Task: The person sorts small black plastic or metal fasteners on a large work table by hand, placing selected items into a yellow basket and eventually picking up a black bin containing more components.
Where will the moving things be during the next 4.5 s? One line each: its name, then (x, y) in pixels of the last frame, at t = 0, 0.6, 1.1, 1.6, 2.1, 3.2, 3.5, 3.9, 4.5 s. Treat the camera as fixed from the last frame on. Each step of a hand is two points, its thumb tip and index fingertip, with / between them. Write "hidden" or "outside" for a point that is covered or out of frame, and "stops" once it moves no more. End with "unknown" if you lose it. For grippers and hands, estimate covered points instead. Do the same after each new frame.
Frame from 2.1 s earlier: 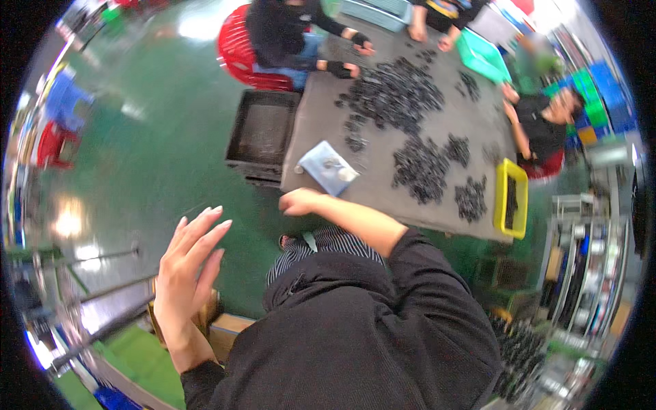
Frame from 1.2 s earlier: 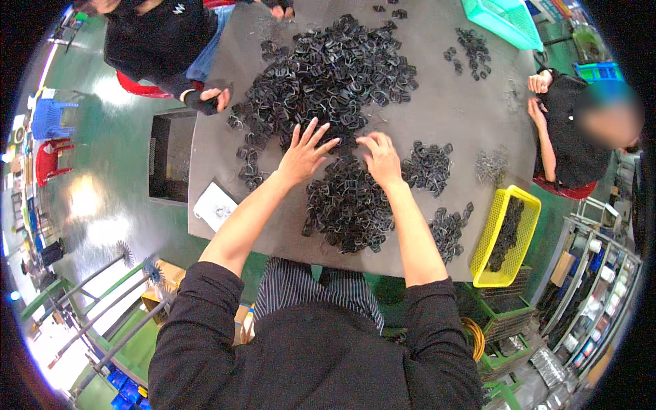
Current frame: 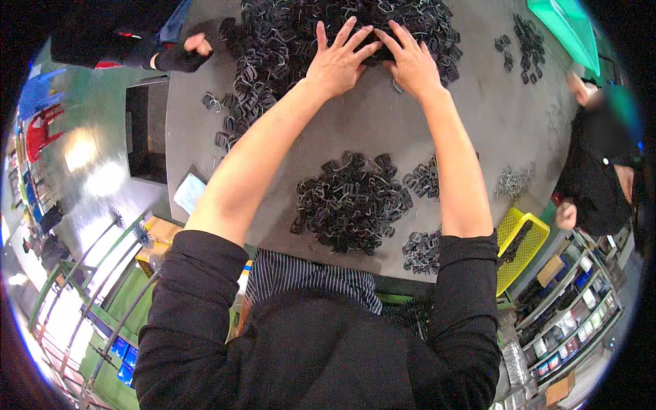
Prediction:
large heap of black fasteners: (333, 36) (352, 32) stops
small pile of black fasteners: (423, 178) (423, 178) (459, 165) stops
left hand: (360, 66)/(380, 44) (296, 164)/(310, 146) (258, 213)/(233, 200) (259, 144)/(220, 137) (279, 207)/(261, 189) (348, 291)/(368, 291) (388, 294)/(397, 294) (374, 288)/(387, 285) (384, 228)/(399, 224)
right hand: (385, 60)/(378, 31) (412, 178)/(414, 165) (438, 154)/(440, 141) (418, 190)/(425, 175) (381, 210)/(398, 195) (409, 384)/(415, 390) (458, 368)/(463, 371) (477, 306)/(484, 302) (482, 156)/(481, 151)

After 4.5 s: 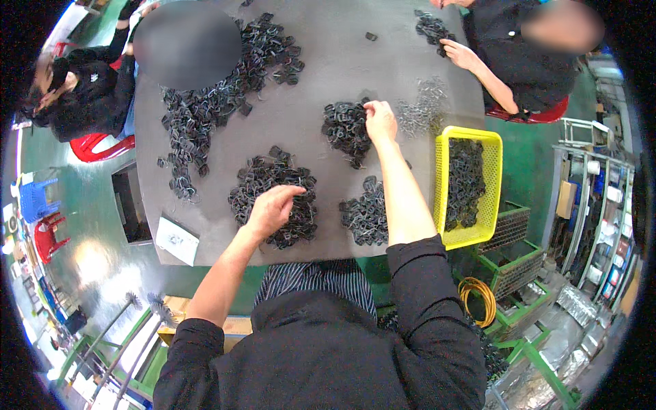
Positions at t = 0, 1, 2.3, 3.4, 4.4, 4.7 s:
single black buckle: hidden hidden hidden (275, 154) (302, 153) (288, 152)
left hand: (291, 201)/(301, 192) (278, 192)/(286, 182) (305, 175)/(311, 165) (275, 157)/(267, 150) (297, 148)/(298, 139) (291, 151)/(292, 142)
right hand: (368, 111)/(366, 109) (342, 112)/(349, 105) (357, 119)/(355, 112) (358, 130)/(358, 121) (350, 134)/(349, 132) (366, 127)/(365, 125)

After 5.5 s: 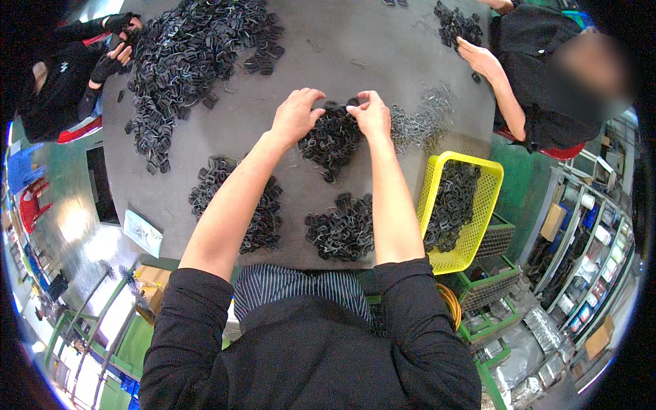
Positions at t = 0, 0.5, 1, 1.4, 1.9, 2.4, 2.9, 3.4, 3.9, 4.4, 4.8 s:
small pile of black fasteners: (331, 138) (331, 138) (331, 138) (331, 138) (331, 138) (331, 138) (328, 134) (322, 118) stops
left hand: (321, 110)/(320, 100) (312, 121)/(311, 115) (330, 128)/(331, 118) (313, 122)/(313, 119) (295, 129)/(299, 123) (290, 129)/(293, 124) (312, 114)/(305, 90) (291, 110)/(294, 88) (179, 202)/(177, 190) (191, 197)/(185, 184) (185, 204)/(180, 192)
right hand: (350, 108)/(361, 99) (347, 115)/(352, 112) (338, 129)/(337, 122) (348, 135)/(351, 124) (352, 113)/(348, 100) (346, 112)/(353, 107) (313, 174)/(346, 142) (313, 155)/(340, 109) (267, 157)/(270, 149) (263, 163)/(266, 150) (267, 158)/(270, 150)

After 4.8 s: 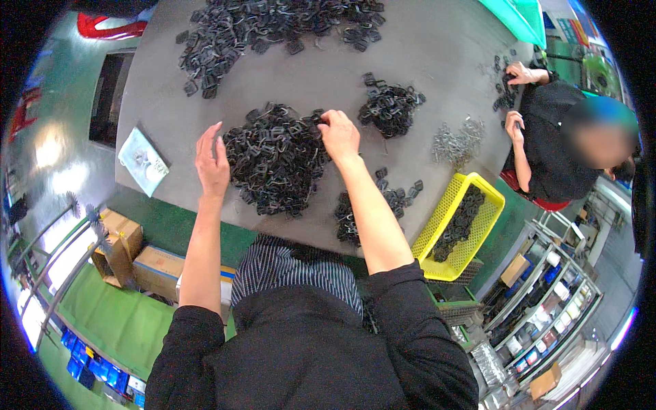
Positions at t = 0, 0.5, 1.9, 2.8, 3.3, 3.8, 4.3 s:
left hand: (219, 140)/(219, 125) (252, 117)/(255, 101) (233, 138)/(230, 115) (231, 158)/(225, 138) (268, 152)/(260, 134) (275, 152)/(273, 135) (270, 158)/(272, 138)
right hand: (320, 125)/(325, 118) (322, 123)/(329, 118) (315, 145)/(328, 122) (294, 147)/(305, 120) (279, 153)/(285, 130) (293, 146)/(293, 128) (294, 153)/(294, 133)

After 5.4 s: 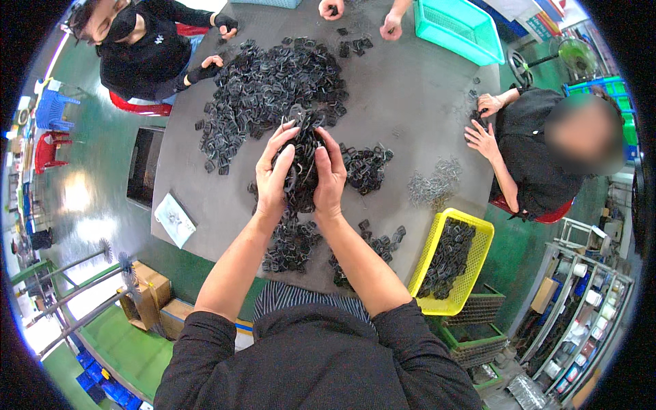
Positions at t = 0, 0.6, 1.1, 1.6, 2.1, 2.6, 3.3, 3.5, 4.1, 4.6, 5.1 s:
bunch of black fasteners: (301, 159) (393, 48) (419, 63) (401, 85) (395, 77) stops
bunch of black fasteners: (289, 244) (289, 244) (289, 244) (289, 244) (289, 244) (283, 239) (281, 232) (281, 234) (281, 223) (273, 215) (271, 210)
left hand: (291, 149)/(297, 130) (400, 16)/(405, 9) (422, 40)/(425, 39) (404, 58)/(403, 56) (300, 96)/(304, 87) (270, 201)/(268, 183) (273, 260)/(239, 245) (287, 268)/(248, 250) (300, 253)/(282, 236) (261, 245)/(236, 237) (262, 205)/(262, 191)
right hand: (318, 149)/(318, 131) (429, 29)/(421, 16) (440, 49)/(435, 43) (415, 62)/(414, 60) (369, 118)/(369, 103) (275, 204)/(274, 183) (455, 105)/(459, 90) (375, 150)/(371, 131) (294, 245)/(290, 218) (292, 223)/(310, 203) (269, 207)/(271, 194)

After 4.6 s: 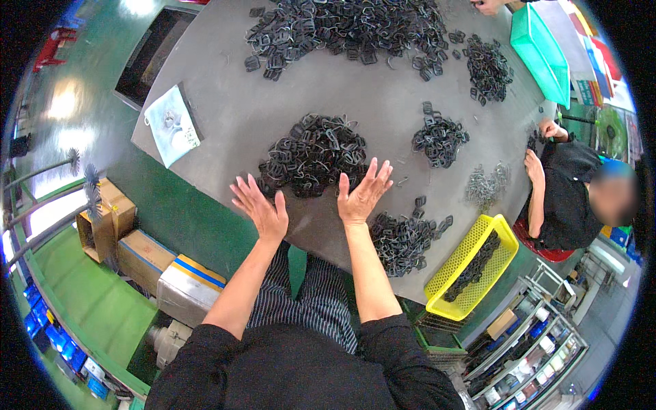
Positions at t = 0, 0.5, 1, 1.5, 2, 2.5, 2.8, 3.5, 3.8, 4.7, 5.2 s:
bunch of black fasteners: (315, 156) (317, 148) (330, 168) (488, 113) (496, 81) (482, 82) (484, 79) (486, 85) stops
small handful of black fasteners: hidden hidden hidden hidden hidden hidden hidden hidden (369, 153) (328, 117) (326, 111)
left hand: (288, 190)/(255, 171) (313, 137)/(318, 119) (336, 150)/(339, 129) (515, 94)/(517, 80) (510, 65)/(511, 60) (471, 47)/(464, 32) (482, 59)/(480, 47) (480, 37)/(477, 29) (371, 16)/(374, 13) (300, 112)/(305, 92) (294, 106)/(301, 86)
right hand: (340, 173)/(374, 156) (321, 142)/(328, 127) (345, 154)/(341, 140) (509, 102)/(503, 85) (510, 73)/(507, 66) (496, 70)/(499, 68) (496, 72)/(499, 69) (507, 81)/(509, 77) (441, 133)/(453, 115) (312, 153)/(330, 126) (308, 131)/(331, 99)

